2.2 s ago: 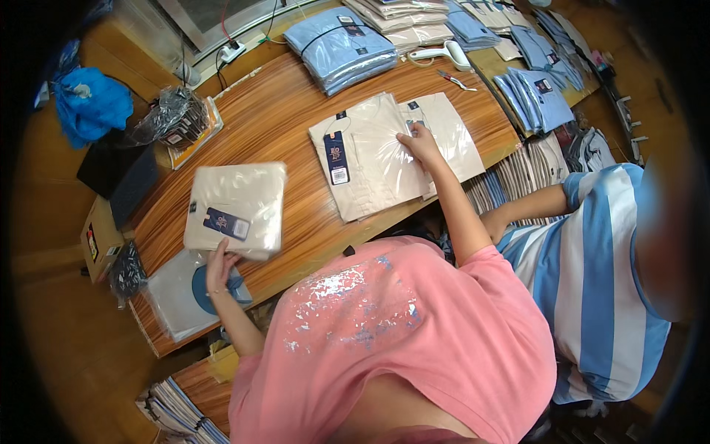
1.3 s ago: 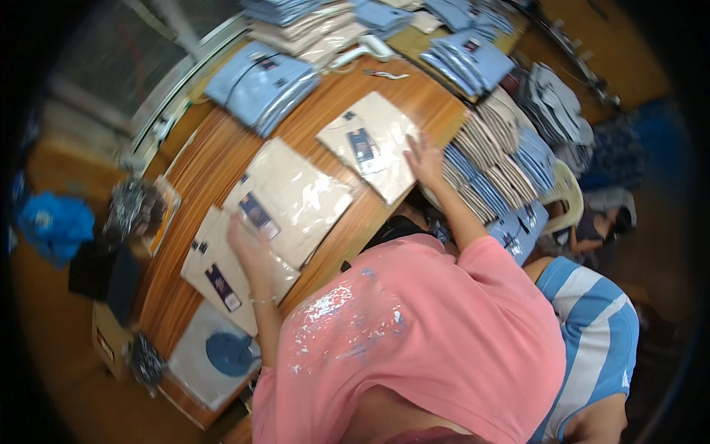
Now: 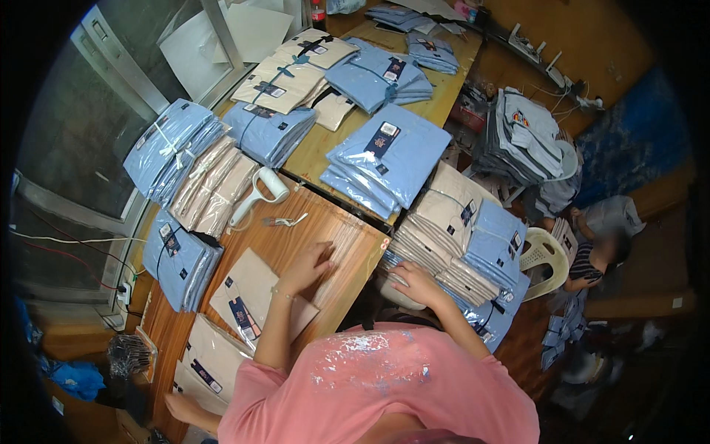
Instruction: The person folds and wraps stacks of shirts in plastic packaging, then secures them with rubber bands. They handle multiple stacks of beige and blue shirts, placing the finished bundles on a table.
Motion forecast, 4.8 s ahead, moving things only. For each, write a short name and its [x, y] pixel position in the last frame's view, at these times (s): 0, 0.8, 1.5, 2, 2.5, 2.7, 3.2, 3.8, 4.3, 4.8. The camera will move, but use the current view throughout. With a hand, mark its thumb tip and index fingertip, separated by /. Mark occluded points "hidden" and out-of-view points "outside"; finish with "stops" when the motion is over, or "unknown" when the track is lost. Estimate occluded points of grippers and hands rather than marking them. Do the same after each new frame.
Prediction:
bundle of bagged beige shirts: [277, 82] [277, 82] [273, 84] [270, 108] [333, 278] [325, 274] [322, 281] [318, 269] [321, 270] [330, 260]
blue fabric tie strip: [277, 84] [277, 84] [268, 77] [289, 156] [329, 277] [320, 272] [319, 279] [317, 268] [318, 269] [334, 246]
left hand: [332, 263]/[331, 244] [323, 229]/[319, 211] [332, 229]/[327, 213] [325, 228]/[323, 213] [282, 327]/[262, 327] [309, 314]/[289, 308] [295, 308]/[277, 300] [325, 300]/[309, 283] [337, 292]/[311, 274] [339, 283]/[323, 262]
right hand: [394, 284]/[392, 270] [403, 226]/[391, 216] [293, 80]/[295, 86] [329, 72]/[313, 72] [369, 288]/[361, 289] [364, 290]/[357, 297] [351, 278]/[339, 260] [335, 272]/[323, 248] [326, 263]/[311, 238] [361, 246]/[357, 225]

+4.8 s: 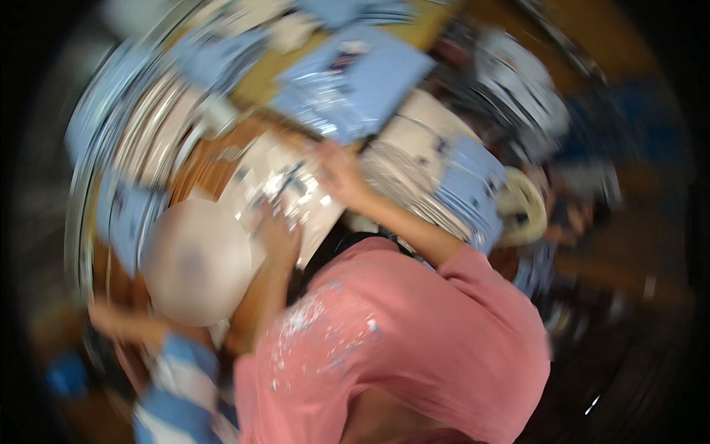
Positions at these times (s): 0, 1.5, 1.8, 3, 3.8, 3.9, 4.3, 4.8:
bagged beige shirt with two tags: [210, 256] [210, 256] [210, 256] [210, 256] [210, 256] [210, 256] [222, 220] [273, 161]
bundle of bagged beige shirts: [284, 195] [278, 199] [278, 199] [278, 199] [276, 195] [276, 195] [299, 184] [285, 204]
blue fabric tie strip: [288, 180] [268, 196] [268, 196] hidden [267, 192] [270, 189] [292, 177] [280, 199]
left hand: [297, 220]/[278, 198] [299, 196]/[289, 171] [299, 196]/[290, 171] [305, 199]/[288, 174] [261, 300]/[233, 307] [256, 301]/[231, 302] [278, 267]/[251, 252] [221, 304]/[198, 303]
right hand: [319, 179]/[313, 155] [383, 234]/[378, 220] [385, 239]/[381, 225] [381, 246]/[371, 232] [296, 183]/[286, 152] [294, 170]/[291, 138] [320, 151]/[321, 145] [297, 186]/[295, 136]

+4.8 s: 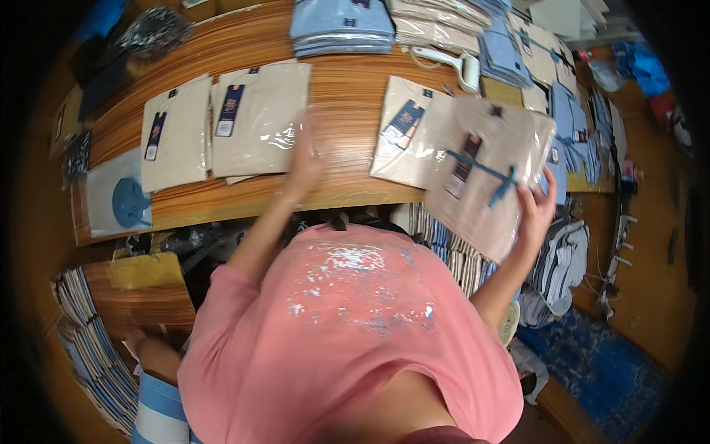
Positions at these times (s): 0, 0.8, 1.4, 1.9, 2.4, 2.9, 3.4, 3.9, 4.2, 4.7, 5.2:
bagged beige shirt with navy tag: [261, 119] [246, 83] [249, 84] [249, 84] [249, 84] [247, 82] [274, 121] [318, 107] [354, 141] [347, 156] [345, 158]
bagged beige shirt with navy tag: hidden hidden hidden hidden hidden hidden [249, 100] [249, 100] [249, 100] [249, 100] [236, 80]
bagged beige shirt with two tags: [413, 131] [413, 131] [454, 135] [454, 147] stops
bundle of bagged beige shirts: [488, 175] [381, 145] [339, 155] [345, 159] [345, 159] [345, 159] [345, 159] [345, 159] hidden hidden hidden
blue fabric tie strip: [488, 170] [386, 138] [347, 150] [365, 148] [402, 148] [266, 163] stops
left hand: [329, 150]/[317, 123] [241, 128]/[229, 129] [339, 157]/[341, 131] [359, 151]/[356, 148] [330, 138]/[331, 137] [236, 111]/[237, 114] [297, 198]/[299, 188] [211, 74]/[257, 58] [292, 117]/[303, 109] [279, 128]/[256, 121] [225, 80]/[212, 83]
right hand: [518, 182]/[537, 165] [420, 134]/[418, 124] [416, 145]/[419, 128] [375, 156]/[380, 157] [438, 149]/[438, 138] [383, 138]/[381, 129] [284, 82]/[278, 77] [369, 31]/[352, 4] [402, 116]/[402, 103] [392, 143]/[402, 123] [389, 146]/[386, 132]

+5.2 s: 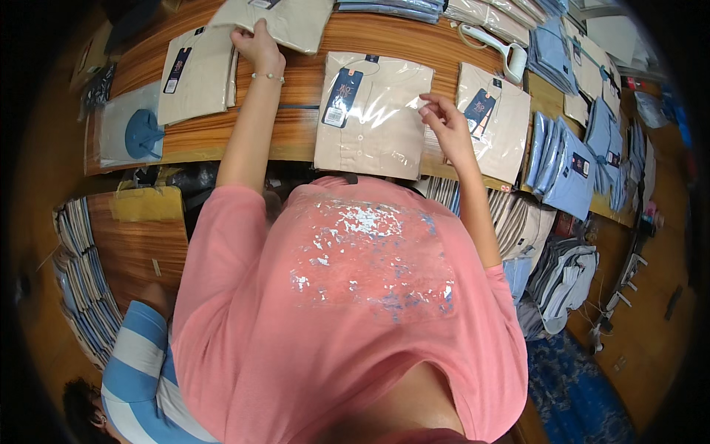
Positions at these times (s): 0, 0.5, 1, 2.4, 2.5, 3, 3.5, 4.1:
bagged beige shirt with navy tag: [275, 17] [353, 50] [375, 116] [377, 117] [376, 119] [375, 115] [376, 119] [384, 109]
left hand: [264, 19]/[249, 20] [320, 0]/outside [340, 109]/[325, 87] [369, 108]/[374, 81] [369, 108]/[373, 80] [369, 108]/[374, 83] [370, 107]/[378, 84] [349, 74]/[340, 71]
right hand: [422, 111]/[422, 97] [434, 58]/[430, 35] [417, 116]/[434, 103] [376, 108]/[388, 80] [376, 107]/[387, 80] [378, 107]/[381, 79] [376, 110]/[382, 83] [433, 90]/[434, 82]

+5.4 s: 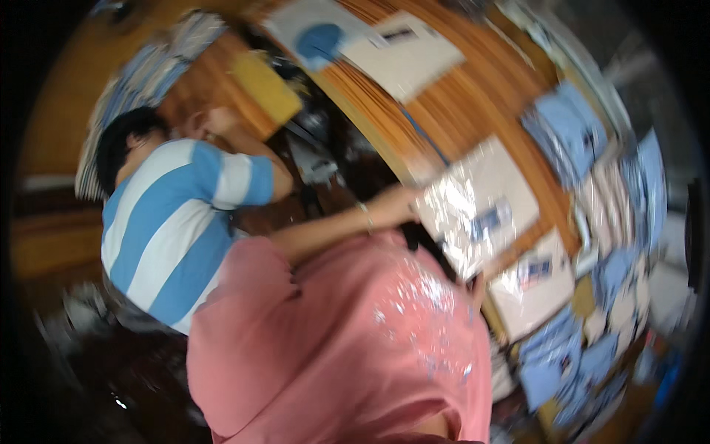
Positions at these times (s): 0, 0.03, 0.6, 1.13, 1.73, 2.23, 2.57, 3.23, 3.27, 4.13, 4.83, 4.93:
blue fabric tie strip: [425, 135] [425, 135] [425, 135] [425, 135] [446, 144] [450, 141] [470, 173] [483, 218] [483, 217] [495, 214] [486, 191] [484, 188]
left hand: [418, 219]/[434, 198] [418, 218]/[434, 196] [416, 206]/[437, 177] [420, 185]/[433, 148] [439, 124]/[434, 119] [446, 117]/[440, 126] [487, 213]/[488, 211] [490, 221]/[508, 204] [490, 220]/[509, 202] [495, 225]/[499, 224] [508, 247]/[499, 239] [513, 256]/[501, 254]
right hand: [460, 277]/[475, 262] [460, 276]/[478, 262] [456, 267]/[491, 258] [484, 273]/[505, 266] [517, 257]/[518, 257] [521, 265]/[519, 269] [499, 222]/[497, 222] [500, 213]/[495, 211] [499, 211]/[495, 210] [497, 228]/[503, 222] [508, 252]/[504, 259] [509, 249]/[504, 254]

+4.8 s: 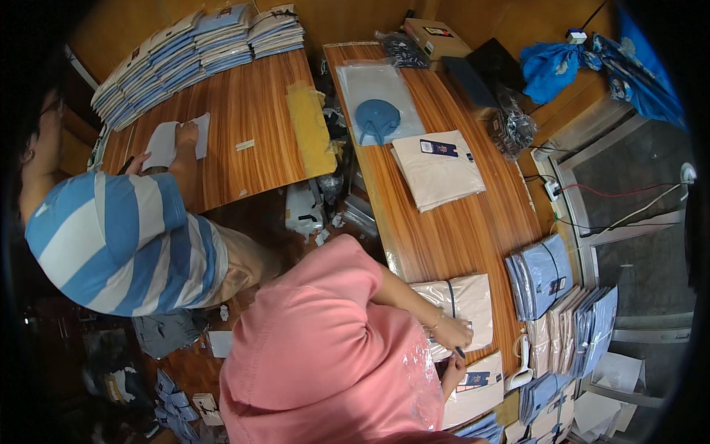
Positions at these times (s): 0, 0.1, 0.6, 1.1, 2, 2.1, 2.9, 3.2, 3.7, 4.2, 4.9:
bagged beige shirt with navy tag: [453, 313] [453, 313] [453, 313] [453, 313] [453, 313] [453, 313] [453, 313] [453, 313] [472, 334] [490, 345] [562, 272]
blue fabric tie strip: [453, 305] [452, 303] [452, 303] [453, 302] [452, 309] [451, 303] [453, 330] [454, 329] [469, 336] [487, 347] [569, 272]
left hand: [457, 355]/[450, 347] [459, 364]/[448, 359] [458, 360]/[452, 353] [461, 355]/[452, 357] [454, 359]/[460, 360] [456, 356]/[462, 358] [445, 334]/[461, 325] [456, 316]/[472, 302] [460, 330]/[481, 305] [475, 356]/[510, 331] [541, 262]/[546, 245]
right hand: [453, 357]/[447, 362] [454, 356]/[449, 358] [472, 359]/[466, 360] [455, 362]/[454, 362] [456, 352]/[461, 346] [455, 352]/[459, 346] [450, 344]/[456, 343] [459, 352]/[467, 352] [472, 360]/[464, 343] [486, 363]/[480, 342] [547, 304]/[555, 304]

